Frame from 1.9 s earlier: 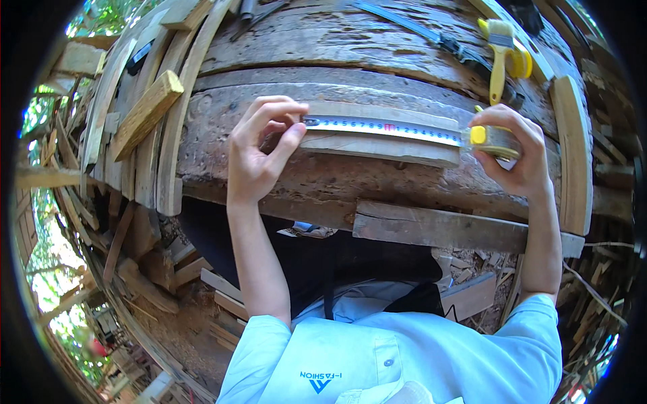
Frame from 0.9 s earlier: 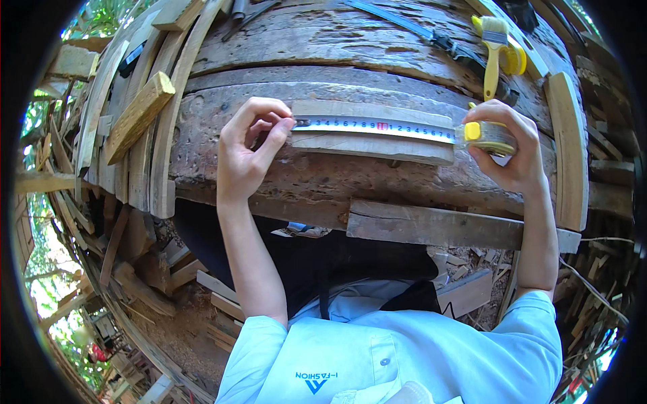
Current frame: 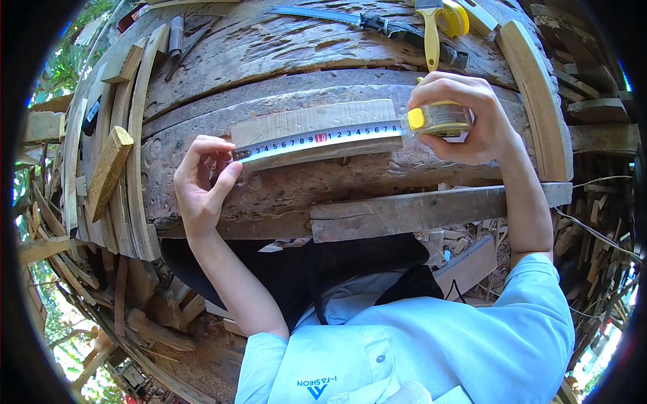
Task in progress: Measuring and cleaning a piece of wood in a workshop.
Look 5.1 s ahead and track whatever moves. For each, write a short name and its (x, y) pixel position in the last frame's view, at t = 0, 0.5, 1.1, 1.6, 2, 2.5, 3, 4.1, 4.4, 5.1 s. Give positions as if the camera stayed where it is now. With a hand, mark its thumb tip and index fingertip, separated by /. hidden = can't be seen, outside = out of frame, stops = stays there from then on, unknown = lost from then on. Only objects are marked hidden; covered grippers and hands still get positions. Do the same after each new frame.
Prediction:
yellow and clear tape measure: (439, 118) (438, 121) (438, 121) (437, 123) (438, 121) (439, 124) (441, 136) (442, 131) (437, 134) (442, 130)
left hand: (235, 164)/(229, 151) (236, 157)/(230, 146) (237, 154)/(232, 146) (236, 152)/(233, 141) (237, 151)/(236, 140) (239, 151)/(237, 140) (239, 162)/(233, 150) (246, 162)/(241, 152) (242, 165)/(236, 156) (244, 159)/(239, 150)
right hand: (426, 137)/(413, 109) (428, 138)/(411, 109) (431, 137)/(416, 107) (428, 136)/(412, 109) (428, 136)/(412, 108) (426, 137)/(412, 110) (440, 159)/(417, 124) (427, 147)/(417, 121) (420, 150)/(411, 124) (425, 145)/(415, 118)

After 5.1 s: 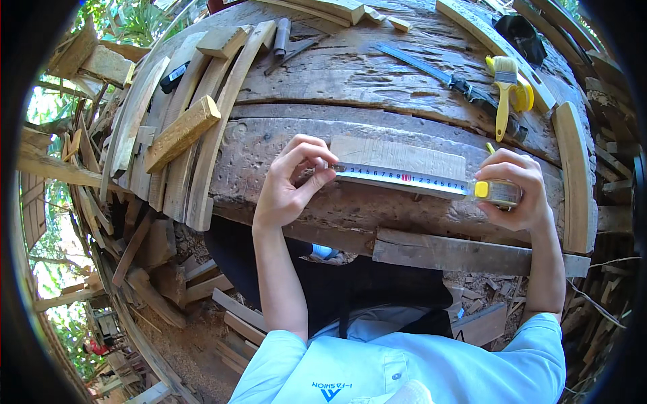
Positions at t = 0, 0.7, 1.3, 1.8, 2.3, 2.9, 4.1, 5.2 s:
yellow and clear tape measure: (498, 192) (497, 179) (480, 192) (499, 190) (495, 214) (483, 236) (502, 191) (498, 220)
short rectangular wood block: (398, 166) (398, 166) (396, 158) (397, 170) (397, 179) stops
left hand: (334, 171)/(333, 162) (324, 153)/(321, 138) (334, 140)/(325, 128) (339, 185)/(321, 160) (416, 254)/(414, 220) (447, 262)/(438, 230) (327, 180)/(317, 161) (318, 180)/(313, 162)
right hand: (482, 201)/(481, 178) (477, 185)/(483, 164) (470, 180)/(460, 164) (492, 190)/(469, 166) (492, 247)/(487, 187) (471, 270)/(483, 221) (485, 207)/(500, 174) (492, 246)/(474, 205)

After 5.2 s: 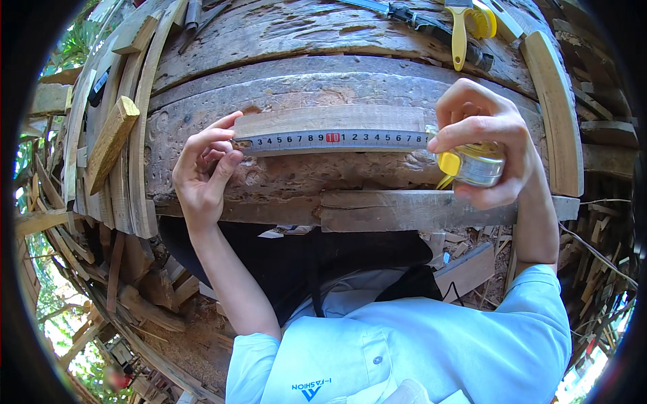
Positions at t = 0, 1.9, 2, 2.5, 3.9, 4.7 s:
yellow and clear tape measure: (472, 164) (472, 154) (473, 143) (472, 118) (467, 128) (474, 125)
left hand: (240, 152)/(230, 133) (240, 151)/(232, 133) (238, 149)/(233, 133) (238, 141)/(232, 127) outside outside/(292, 393)
right hand: (467, 197)/(436, 148) (462, 189)/(435, 138) (468, 175)/(436, 126) (466, 140)/(437, 105) (454, 153)/(437, 114) (459, 151)/(440, 110)

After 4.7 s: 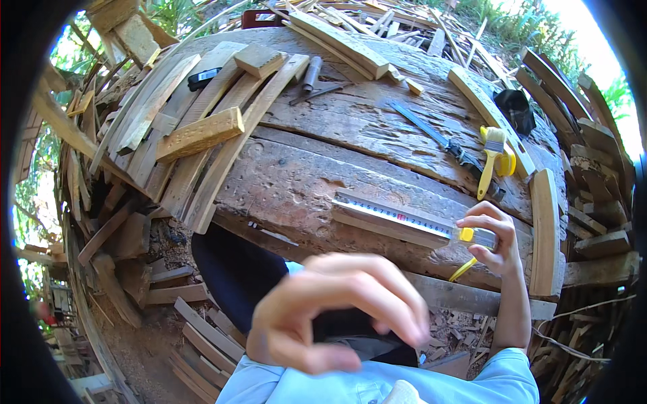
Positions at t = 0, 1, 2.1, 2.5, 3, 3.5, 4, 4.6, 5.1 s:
left hand: (352, 363)/(397, 327) (334, 204)/(340, 189) (325, 208)/(324, 191) (321, 203)/(324, 181) (323, 203)/(326, 189) (327, 201)/(331, 188) (325, 206)/(332, 192) (321, 199)/(325, 186) (324, 195)/(329, 181)
right hand: (465, 252)/(459, 225) (461, 251)/(460, 220) (455, 261)/(461, 221) (461, 243)/(468, 219) (460, 244)/(469, 220) (453, 243)/(467, 220) stops

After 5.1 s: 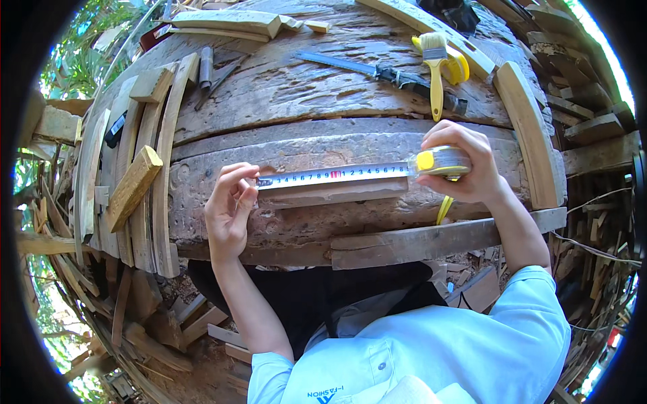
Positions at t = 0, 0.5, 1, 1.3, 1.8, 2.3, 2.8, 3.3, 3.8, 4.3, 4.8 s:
yellow and clear tape measure: (443, 162) (445, 171) (450, 167) (443, 172) (443, 171) (442, 167) (447, 169) (441, 173) (450, 170) (444, 180) (456, 166)
left hand: (256, 188)/(255, 170) (253, 188)/(259, 176) (257, 195)/(252, 181) (257, 195)/(255, 180) (255, 196)/(252, 180) (256, 195)/(254, 183) (258, 201)/(251, 192) (258, 200)/(253, 189) (254, 201)/(248, 192) (260, 206)/(253, 193) (271, 217)/(241, 182)
right hand: (419, 180)/(427, 149) (419, 184)/(430, 154) (428, 178)/(436, 152) (420, 187)/(427, 158) (418, 188)/(428, 156) (419, 184)/(429, 157) (426, 184)/(434, 157) (420, 189)/(428, 161) (431, 183)/(438, 158) (422, 193)/(429, 167) (432, 183)/(444, 149)

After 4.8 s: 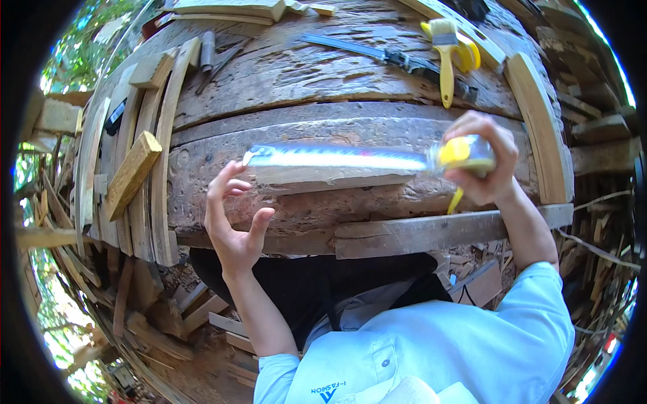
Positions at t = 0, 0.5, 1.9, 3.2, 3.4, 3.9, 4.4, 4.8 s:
yellow and clear tape measure: (466, 155) (445, 135) (457, 168) (459, 165) (452, 185) (447, 177) (436, 180) (435, 174)
short rectangular wood block: (332, 173) (341, 167) (338, 190) (334, 194) (333, 192) (331, 194) (327, 208) (334, 206)
left hand: (272, 204)/(241, 169) (398, 190)/(383, 131) (388, 202)/(391, 162) (385, 212)/(379, 168) (390, 205)/(388, 165) (385, 209)/(403, 181) (383, 245)/(373, 214) (381, 243)/(370, 208)
right hand: (441, 171)/(453, 136) (426, 155)/(432, 123) (435, 194)/(449, 146) (432, 191)/(449, 144) (428, 208)/(443, 156) (425, 200)/(434, 158) (418, 200)/(420, 162) (416, 201)/(415, 158)

